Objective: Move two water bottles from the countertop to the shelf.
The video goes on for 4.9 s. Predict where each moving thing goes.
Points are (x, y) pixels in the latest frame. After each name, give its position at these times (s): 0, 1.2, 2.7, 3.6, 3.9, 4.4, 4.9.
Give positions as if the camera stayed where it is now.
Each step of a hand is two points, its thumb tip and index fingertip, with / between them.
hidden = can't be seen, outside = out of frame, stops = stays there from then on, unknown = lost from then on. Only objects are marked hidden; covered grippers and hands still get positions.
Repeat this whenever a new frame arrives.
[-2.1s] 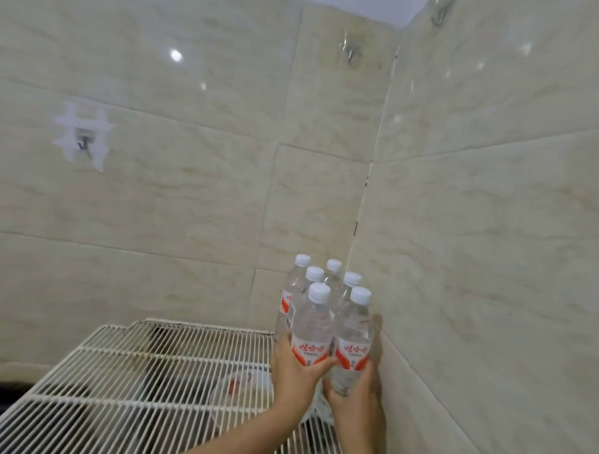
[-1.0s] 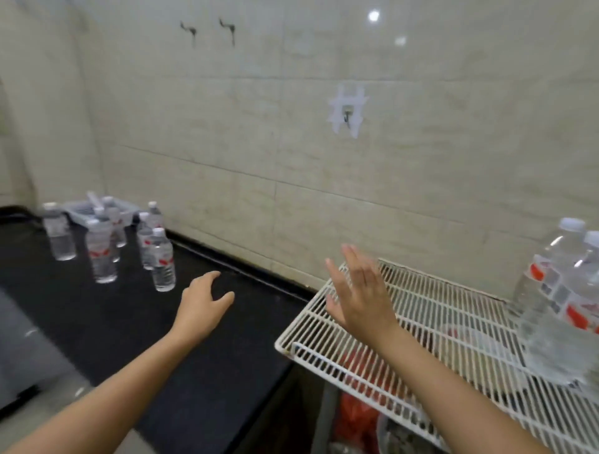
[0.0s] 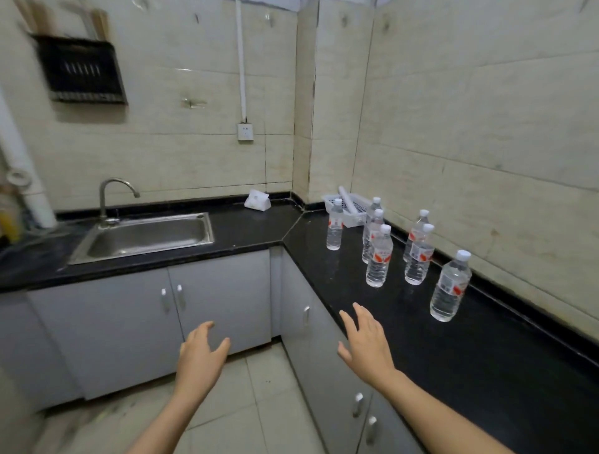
clear water bottle with red label: (334, 226) (334, 226) (343, 226) (330, 233) (327, 248) (331, 308) (529, 423)
clear water bottle with red label: (373, 236) (373, 236) (382, 237) (330, 242) (317, 271) (277, 375) outside
left hand: (224, 340)/(211, 325) (282, 226)/(280, 222) (341, 224)/(350, 222) (321, 229)/(338, 230) (313, 243)/(338, 245) (307, 299)/(346, 312) (496, 424)/(572, 429)
right hand: (339, 378)/(343, 328) (322, 239)/(336, 230) (373, 236)/(388, 238) (328, 239)/(338, 240) (316, 268)/(324, 269) (290, 357)/(284, 375) outside

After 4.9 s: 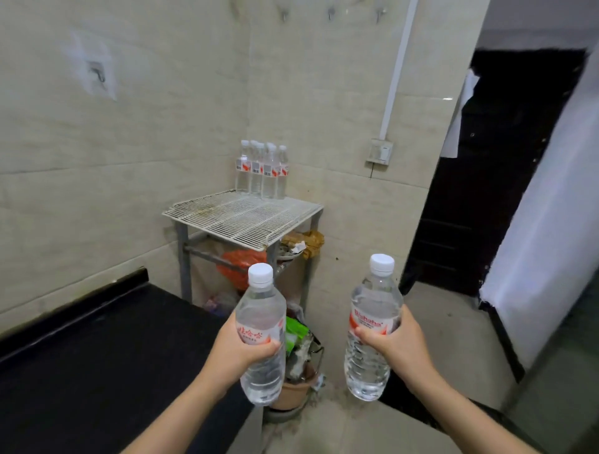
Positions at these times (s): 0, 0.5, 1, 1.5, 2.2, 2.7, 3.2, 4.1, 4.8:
clear water bottle with red label: (261, 334) (304, 220) (286, 174) (232, 167) (214, 168) (221, 166) (223, 168) (223, 168) (219, 170)
clear water bottle with red label: (373, 328) (372, 258) (339, 182) (261, 170) (235, 169) (236, 166) (242, 169) (234, 164) (244, 159)
left hand: (281, 348)/(270, 309) (315, 228)/(309, 216) (294, 176)/(280, 171) (240, 168)/(227, 163) (221, 169)/(204, 166) (228, 168)/(212, 165) (230, 164)/(211, 165) (231, 161)/(209, 161) (221, 181)/(197, 177)
right hand: (352, 334)/(370, 305) (359, 265)/(371, 251) (330, 188)/(336, 177) (252, 168)/(260, 164) (227, 171)/(235, 163) (227, 166)/(238, 165) (236, 178)/(242, 170) (230, 168)/(234, 173) (242, 178)/(250, 181)

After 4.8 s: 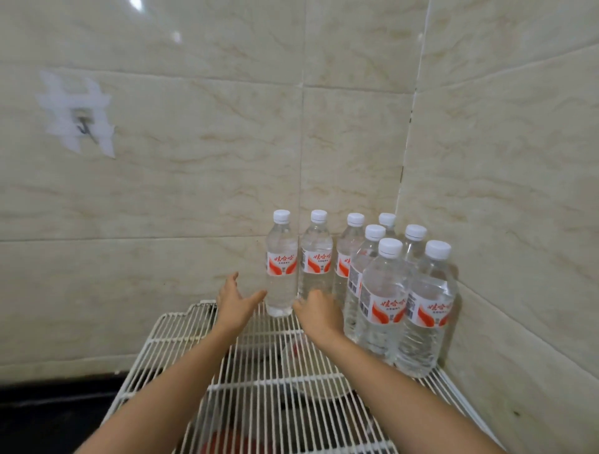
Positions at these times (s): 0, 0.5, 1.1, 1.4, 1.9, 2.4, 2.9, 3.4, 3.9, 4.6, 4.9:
left hand: (266, 289)/(236, 271) outside unknown
right hand: (299, 299)/(304, 315) outside unknown

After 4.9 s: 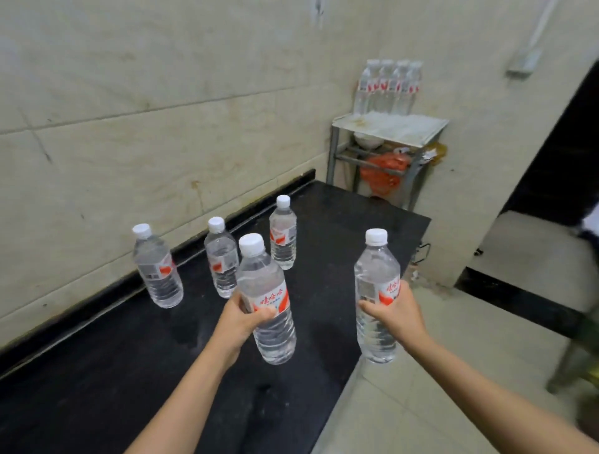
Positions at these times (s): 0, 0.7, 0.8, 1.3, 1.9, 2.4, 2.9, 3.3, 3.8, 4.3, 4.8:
clear water bottle with red label: (266, 300) (478, 240) (481, 230) (465, 152) (427, 96) (421, 76) (417, 78) (407, 81) (396, 83) (401, 83) hidden
clear water bottle with red label: (377, 296) (583, 256) (577, 251) (557, 154) (482, 100) (405, 87) (384, 91) (396, 86) (392, 86) (392, 86) hidden
left hand: (279, 319)/(268, 286) (488, 246)/(465, 230) (491, 238)/(469, 224) (476, 161)/(457, 155) (418, 108)/(414, 99) (407, 86)/(397, 84) (404, 91)/(384, 90) (396, 92)/(384, 88) (383, 96)/(371, 89) (377, 118)/(361, 112) (455, 198)/(450, 205)
right hand: (354, 305)/(373, 288) (558, 258)/(580, 250) (554, 253)/(574, 245) (539, 161)/(554, 148) (471, 104)/(475, 98) (402, 87)/(404, 82) (381, 91)/(387, 90) (396, 101)/(398, 92) (411, 106)/(407, 95) (400, 112)/(391, 104) (431, 160)/(415, 156)

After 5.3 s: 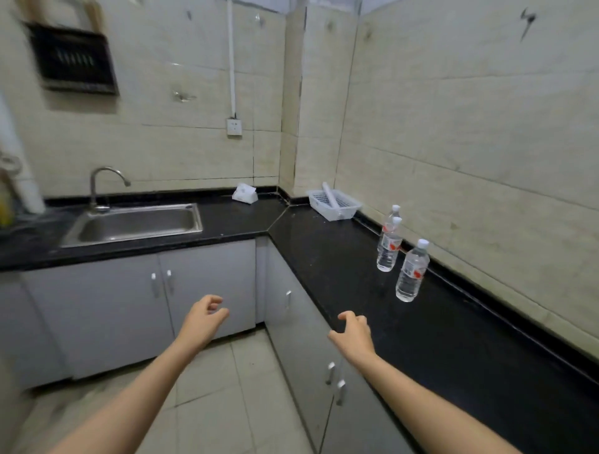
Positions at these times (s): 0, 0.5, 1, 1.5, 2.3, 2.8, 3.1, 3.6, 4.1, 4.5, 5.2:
clear water bottle with red label: (389, 227) (389, 227) (389, 227) (389, 227) (389, 227) (385, 228) (361, 231) (335, 240) (357, 287) (499, 389) outside
clear water bottle with red label: (389, 245) (389, 245) (389, 245) (389, 245) (387, 248) (386, 246) (377, 249) (349, 280) (328, 375) outside hidden
left hand: (224, 310)/(222, 304) (195, 296)/(198, 292) (267, 224)/(268, 222) (334, 236)/(335, 235) (363, 236)/(368, 233) (385, 236)/(390, 230) (358, 239)/(367, 234) (329, 252)/(348, 249) (346, 306)/(377, 304) (484, 415)/(547, 429) unknown
right hand: (331, 331)/(339, 318) (327, 281)/(336, 277) (357, 242)/(363, 243) (380, 255)/(396, 258) (375, 239)/(390, 250) (377, 238)/(390, 247) (366, 242)/(382, 250) (339, 267)/(359, 283) (329, 354)/(339, 387) outside unknown

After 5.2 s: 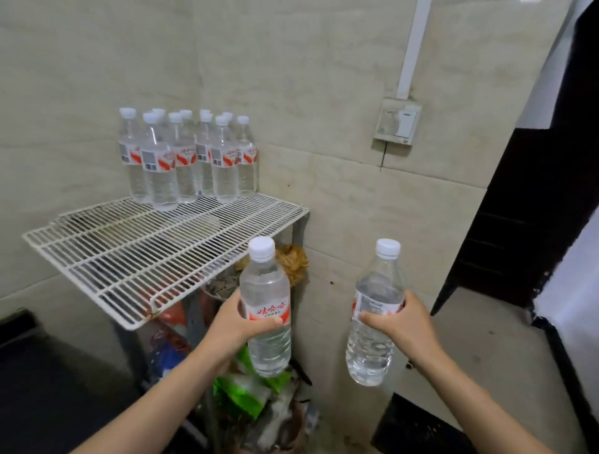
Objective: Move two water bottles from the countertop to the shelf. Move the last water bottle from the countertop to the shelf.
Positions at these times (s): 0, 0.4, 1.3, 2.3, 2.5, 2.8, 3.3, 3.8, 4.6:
clear water bottle with red label: (266, 307) (212, 168) (149, 169) (196, 165) (198, 165) (198, 165) hidden hidden hidden
clear water bottle with red label: (375, 313) (333, 192) (205, 168) (216, 160) (217, 161) (217, 161) hidden hidden hidden
left hand: (285, 326)/(275, 284) (236, 191)/(201, 173) (172, 178)/(143, 174) (204, 180)/(171, 167) (194, 198)/(157, 191) (134, 266)/(108, 270) outside unknown
right hand: (353, 317)/(371, 297) (321, 199)/(328, 182) (188, 160)/(214, 160) (221, 184)/(223, 166) (210, 188)/(207, 172) (176, 245)/(157, 232) outside unknown

